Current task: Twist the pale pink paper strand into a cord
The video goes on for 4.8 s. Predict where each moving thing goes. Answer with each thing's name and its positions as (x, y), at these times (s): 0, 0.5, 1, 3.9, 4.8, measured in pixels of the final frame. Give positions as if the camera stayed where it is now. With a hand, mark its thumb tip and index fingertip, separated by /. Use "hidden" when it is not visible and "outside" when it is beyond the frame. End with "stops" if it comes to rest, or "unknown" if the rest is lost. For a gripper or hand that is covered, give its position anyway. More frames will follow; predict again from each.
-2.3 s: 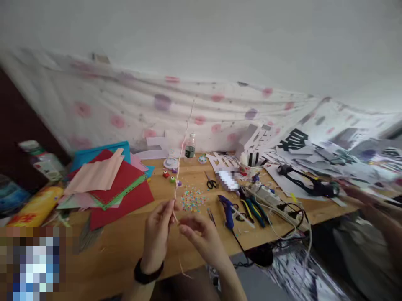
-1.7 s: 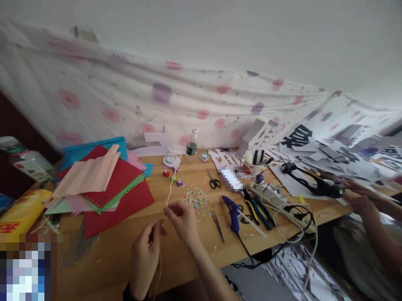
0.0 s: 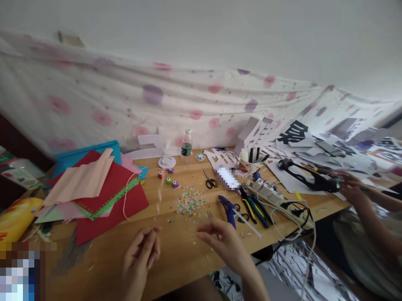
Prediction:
long twisted pale pink paper cord: (160, 184) (132, 168) (135, 179) (204, 195) (195, 194)
blue hot glue gun: (228, 209) (229, 209) (236, 216) outside outside
left hand: (155, 234)/(157, 232) (138, 247)/(135, 235) (141, 253)/(145, 242) outside (178, 299)/(177, 300)
right hand: (198, 230)/(200, 230) (228, 217)/(232, 217) (229, 214)/(227, 218) outside outside

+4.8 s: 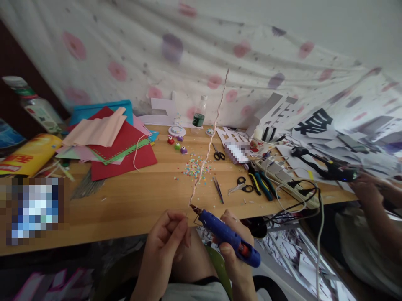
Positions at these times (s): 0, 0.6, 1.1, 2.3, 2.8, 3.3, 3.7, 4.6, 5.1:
long twisted pale pink paper cord: (212, 138) (210, 139) (210, 142) (205, 165) (220, 160) (227, 158) (234, 157) (236, 165) (258, 193)
short pale pink paper strand: (136, 150) (136, 150) (136, 150) (136, 150) (136, 150) (136, 150) (135, 154) (114, 173) (139, 207)
blue hot glue gun: (226, 236) (226, 236) (224, 231) (234, 174) stops
left hand: (188, 218)/(184, 224) (189, 218)/(184, 225) (189, 219)/(184, 227) (185, 212)/(184, 219) (180, 221)/(178, 227) (167, 196)/(169, 202) (162, 123)/(159, 121) (141, 143)/(140, 144) unknown
right hand: (222, 251)/(219, 245) (224, 248)/(219, 246) (225, 242)/(215, 246) (234, 195)/(228, 193) (208, 176)/(205, 182) (210, 178)/(209, 181) (217, 174)/(216, 176) (221, 181)/(220, 183) (236, 195)/(239, 197)

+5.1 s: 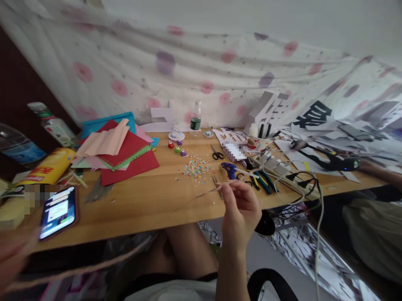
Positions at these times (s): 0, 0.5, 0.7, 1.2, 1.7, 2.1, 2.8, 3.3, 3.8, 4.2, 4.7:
long twisted pale pink paper cord: (242, 181) (268, 194) (261, 188) (252, 185) (252, 187) (247, 184) (249, 177) (249, 175) (246, 166) (244, 166) (241, 173)
short pale pink paper strand: (143, 202) (167, 233) (163, 226) (167, 218) (168, 213) (167, 211) (169, 212) (173, 211) (173, 215) (172, 218) (165, 214)
right hand: (224, 185)/(227, 187) (239, 189)/(238, 193) (236, 186)/(235, 189) (230, 185)/(231, 189) (223, 187)/(225, 191) (220, 187)/(221, 191) (217, 187)/(220, 188) (215, 186)/(219, 189) (213, 184)/(216, 188) stops

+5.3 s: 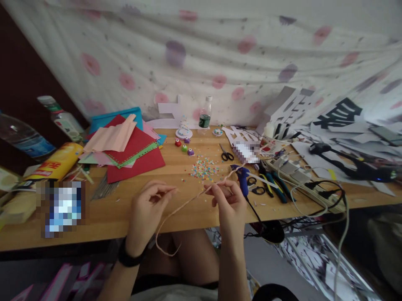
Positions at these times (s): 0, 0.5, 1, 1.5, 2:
long twisted pale pink paper cord: (237, 168) (230, 161) stops
short pale pink paper strand: (160, 227) (167, 210) (166, 207) (159, 215) (158, 215)
left hand: (174, 189)/(173, 192) (180, 180)/(181, 187) (180, 175)/(177, 186) (178, 183)/(172, 187) (138, 178)/(136, 194)

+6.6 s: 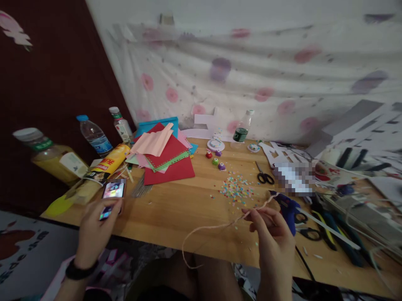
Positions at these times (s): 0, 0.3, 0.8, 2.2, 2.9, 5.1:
long twisted pale pink paper cord: (276, 194) (284, 196) (312, 206) (344, 226) (318, 216) (334, 202)
short pale pink paper strand: (188, 234) (204, 231) (218, 241) (229, 275) (236, 300) (253, 280)
left hand: (128, 204)/(127, 206) (206, 221)/(209, 218) (228, 233)/(230, 230) (242, 249)/(244, 262) (259, 269)/(255, 289) (225, 237)/(219, 236)
right hand: (250, 208)/(255, 211) (254, 210)/(258, 214) (267, 219)/(270, 222) (282, 242)/(285, 240) (281, 246)/(277, 237) (287, 240)/(281, 232)

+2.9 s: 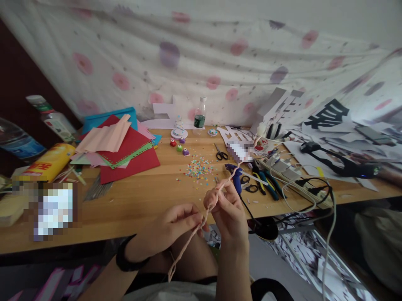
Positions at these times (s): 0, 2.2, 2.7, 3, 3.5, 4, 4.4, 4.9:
long twisted pale pink paper cord: (239, 166) (249, 155) (245, 158) (245, 159) (242, 160) (254, 162) (250, 161) (228, 162)
short pale pink paper strand: (188, 241) (202, 224) (203, 222) (203, 222) (201, 225) (205, 229) (202, 227) (186, 226)
left hand: (206, 214)/(205, 230) (183, 203)/(181, 206) unknown
right hand: (218, 193)/(218, 189) (224, 189)/(222, 186) (223, 187)/(221, 184) (224, 187)/(222, 184) (223, 186)/(222, 183) (231, 187)/(230, 186) (229, 186)/(228, 184) (213, 183)/(209, 178)

